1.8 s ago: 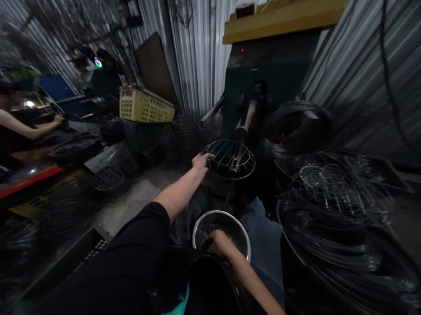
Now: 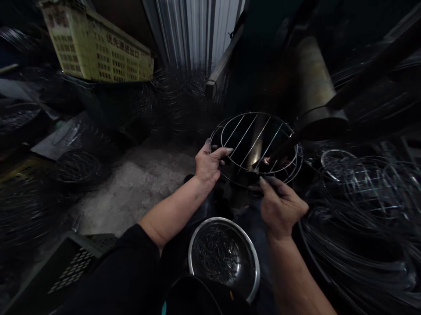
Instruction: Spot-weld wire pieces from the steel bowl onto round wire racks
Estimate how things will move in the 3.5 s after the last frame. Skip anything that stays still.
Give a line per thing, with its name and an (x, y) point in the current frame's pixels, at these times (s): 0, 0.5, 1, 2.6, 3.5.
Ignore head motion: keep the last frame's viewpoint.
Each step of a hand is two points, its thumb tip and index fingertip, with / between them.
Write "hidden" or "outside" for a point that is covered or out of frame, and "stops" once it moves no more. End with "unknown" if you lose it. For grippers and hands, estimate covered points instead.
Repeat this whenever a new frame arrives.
right hand: (260, 176)/(261, 176) (261, 171)/(265, 172) (262, 171)/(263, 169) (221, 243)/(217, 240) (264, 178)/(263, 176)

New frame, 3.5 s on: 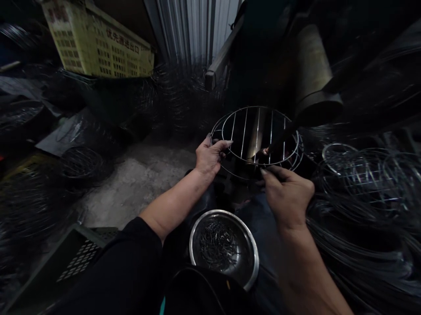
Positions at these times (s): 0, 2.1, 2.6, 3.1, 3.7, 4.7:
round wire rack: (257, 143) (259, 141) (265, 138) (261, 142) (255, 148) (253, 138)
short wire piece: hidden hidden hidden hidden (262, 226) (255, 165)
left hand: (234, 141)/(220, 140) (234, 132)/(225, 129) (220, 118)/(229, 126) unknown

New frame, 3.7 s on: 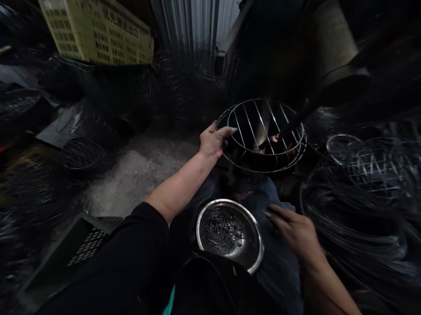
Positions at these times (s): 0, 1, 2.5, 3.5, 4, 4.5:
round wire rack: (262, 135) (261, 125) (267, 126) (270, 124) stops
short wire piece: (266, 211) (261, 151) (265, 147) stops
left hand: (236, 127)/(226, 119) (237, 121)/(223, 112) (241, 117)/(227, 111) stops
right hand: (268, 209)/(264, 206) (263, 155)/(264, 157) (266, 148)/(268, 151) stops

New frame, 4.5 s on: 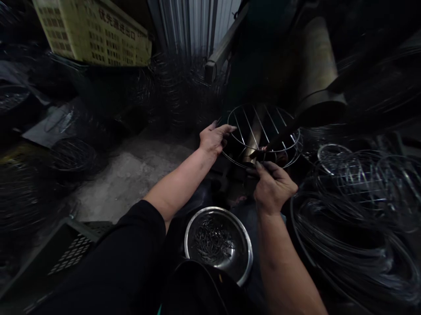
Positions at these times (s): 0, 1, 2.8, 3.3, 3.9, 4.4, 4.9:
right hand: (257, 162)/(261, 164) (216, 240)/(209, 241) (257, 164)/(257, 164) unknown

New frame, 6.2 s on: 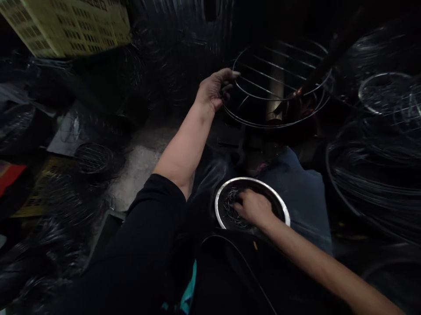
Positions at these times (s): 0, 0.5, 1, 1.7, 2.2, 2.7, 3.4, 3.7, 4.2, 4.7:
round wire rack: hidden (270, 94) (274, 85) (280, 81) (282, 78) (279, 84) (285, 82) (283, 83) (278, 84) (280, 85)
short wire piece: hidden hidden (280, 111) (284, 113) (286, 103) (282, 108) (284, 108) hidden hidden hidden
right hand: (238, 201)/(238, 200) (251, 193)/(242, 192) (283, 111)/(281, 110) (288, 117)/(287, 121) (289, 106)/(290, 109) (286, 112)/(291, 113) (285, 111)/(290, 113) (254, 167)/(250, 163) (229, 209)/(224, 207) (285, 142)/(280, 139)

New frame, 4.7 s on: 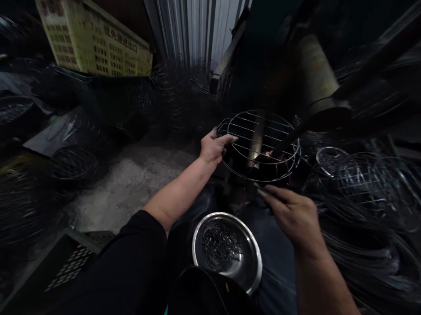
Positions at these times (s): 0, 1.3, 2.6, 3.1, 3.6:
short wire piece: (257, 186) (260, 161) hidden hidden hidden
right hand: (260, 192)/(257, 187) (262, 163)/(267, 164) (214, 242)/(214, 243) (231, 245)/(228, 239) (275, 232)/(275, 231)

